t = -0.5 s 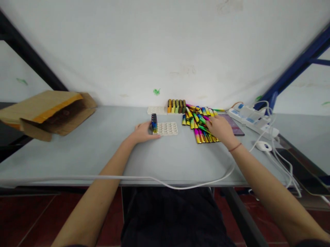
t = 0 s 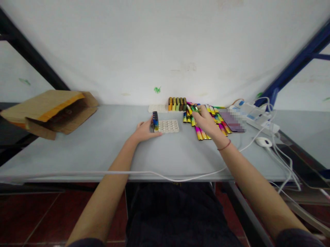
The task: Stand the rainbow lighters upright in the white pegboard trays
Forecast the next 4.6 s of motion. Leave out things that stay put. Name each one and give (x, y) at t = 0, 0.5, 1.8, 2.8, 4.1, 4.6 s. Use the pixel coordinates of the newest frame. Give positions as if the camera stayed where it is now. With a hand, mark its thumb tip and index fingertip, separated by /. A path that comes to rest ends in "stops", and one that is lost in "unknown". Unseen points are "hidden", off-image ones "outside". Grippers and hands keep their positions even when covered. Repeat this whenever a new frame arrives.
green-gold rainbow lighter: (190, 110) (188, 127) (182, 120) (158, 128) stops
left hand: (162, 134)/(156, 121) (162, 134)/(157, 121) (160, 134)/(157, 120) (163, 135)/(159, 120) (158, 130)/(157, 134) (149, 114)/(150, 111)
right hand: (192, 112)/(193, 111) (190, 118)/(187, 128) (178, 120)/(177, 121) (162, 132)/(156, 126) (169, 185)/(170, 184) (184, 120)/(183, 123)

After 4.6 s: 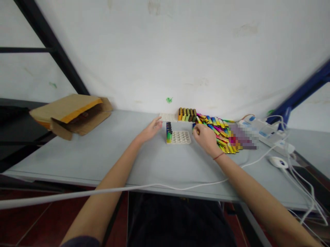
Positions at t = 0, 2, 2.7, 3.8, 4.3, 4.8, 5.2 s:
green-gold rainbow lighter: (199, 122) (195, 128) (198, 143) (203, 144) (199, 133) (198, 132) (181, 128)
left hand: (161, 122)/(161, 119) (172, 147)/(171, 127) (171, 146)/(170, 127) (171, 145)/(170, 127) (171, 146)/(170, 127) (171, 146)/(169, 127) (170, 147)/(171, 130)
right hand: (195, 132)/(193, 134) (198, 120)/(194, 131) (193, 139)/(197, 141) (206, 136)/(203, 146) (205, 122)/(200, 132) (201, 124)/(196, 131) (181, 128)/(179, 125)

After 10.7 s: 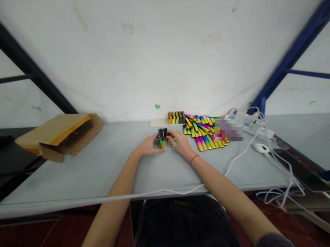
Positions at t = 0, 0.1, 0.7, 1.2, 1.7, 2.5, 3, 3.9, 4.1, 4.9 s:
blue rainbow lighter: hidden hidden hidden (201, 127) (188, 105) (187, 127) (188, 133) (186, 133) (187, 132) (170, 134)
right hand: (168, 137)/(164, 133) (168, 137)/(164, 133) (204, 129)/(204, 122) (202, 129)/(204, 129) (188, 110)/(189, 106) (187, 125)/(185, 126) (188, 128)/(184, 130) (186, 128)/(183, 130) (189, 127)/(183, 131) (170, 134)/(169, 129)

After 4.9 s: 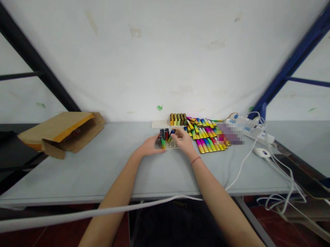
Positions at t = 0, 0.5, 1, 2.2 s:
right hand: (172, 135)/(171, 130) (167, 139)/(164, 135) (171, 138)/(166, 134) (201, 131)/(204, 130)

